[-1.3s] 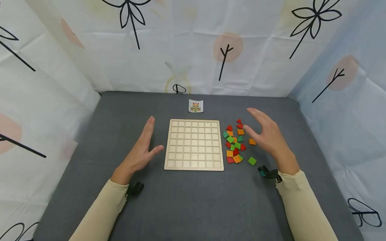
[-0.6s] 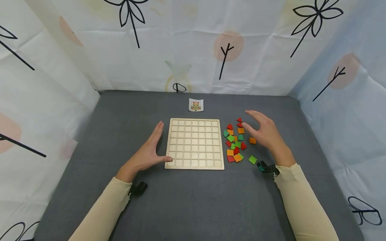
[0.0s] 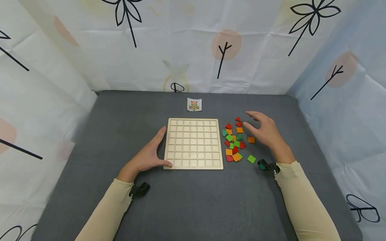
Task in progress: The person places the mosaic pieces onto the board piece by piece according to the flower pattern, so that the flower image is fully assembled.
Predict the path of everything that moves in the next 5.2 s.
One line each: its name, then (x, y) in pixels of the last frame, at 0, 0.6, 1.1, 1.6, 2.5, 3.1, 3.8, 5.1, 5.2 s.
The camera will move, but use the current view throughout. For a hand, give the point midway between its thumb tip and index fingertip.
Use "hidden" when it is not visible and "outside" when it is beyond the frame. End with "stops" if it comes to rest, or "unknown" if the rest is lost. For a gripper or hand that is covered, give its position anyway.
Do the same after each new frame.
right hand: (245, 119) (244, 120) (242, 121) (241, 122) stops

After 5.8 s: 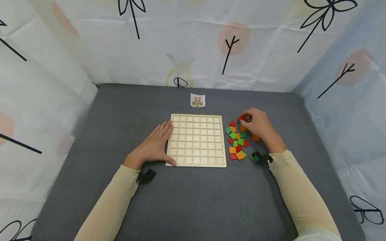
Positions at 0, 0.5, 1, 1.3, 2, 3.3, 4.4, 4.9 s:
red quarter-circle mosaic piece: (241, 119) (239, 116) (232, 116) (230, 116) (228, 116) (217, 117) (206, 120) (204, 122)
right hand: (241, 120) (238, 118) (232, 118) (230, 118) (227, 118) (216, 118) (205, 122) (203, 123)

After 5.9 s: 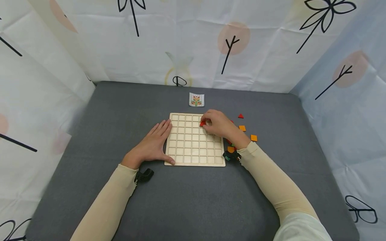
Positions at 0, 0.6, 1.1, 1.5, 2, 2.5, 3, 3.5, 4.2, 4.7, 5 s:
right hand: (201, 124) (202, 124) (215, 120) (228, 115) (234, 111) (240, 110) (243, 111) (244, 113) (240, 116) stops

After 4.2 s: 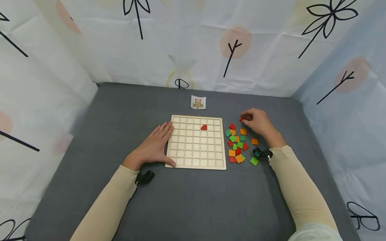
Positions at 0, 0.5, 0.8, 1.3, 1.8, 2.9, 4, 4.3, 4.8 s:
red triangle mosaic piece: (242, 120) (242, 120) (242, 120) (242, 119) (240, 118) (233, 113) (221, 113) (218, 113) (212, 115)
right hand: (241, 119) (243, 119) (243, 119) (243, 119) (242, 119) (235, 116) (221, 115) (218, 116) (212, 118)

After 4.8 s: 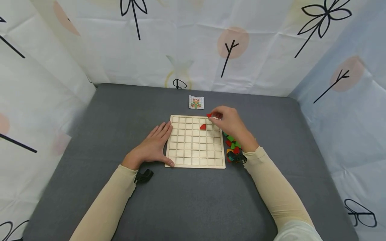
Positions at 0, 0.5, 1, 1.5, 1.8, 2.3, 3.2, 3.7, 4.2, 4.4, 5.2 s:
red triangle mosaic piece: (209, 115) (203, 119) (200, 121) (197, 124) stops
right hand: (209, 118) (203, 121) (200, 123) (196, 126) (195, 126) (195, 127) (195, 127) (196, 126) (208, 121) (217, 118) (231, 118)

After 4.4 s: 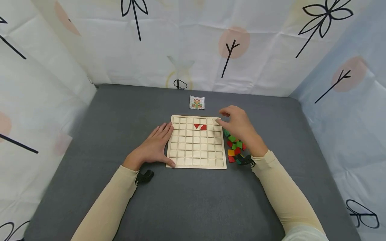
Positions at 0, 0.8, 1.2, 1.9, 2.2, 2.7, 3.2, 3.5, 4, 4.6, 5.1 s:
red quarter-circle mosaic piece: (231, 126) (231, 126) (231, 126) (231, 126) (231, 125) (231, 124) (231, 124) (232, 122) (230, 120) (223, 118) (217, 117)
right hand: (218, 118) (231, 118) (233, 121) (231, 125) (230, 126) (229, 126) (229, 125) (230, 123) (228, 122) (221, 120) (215, 119)

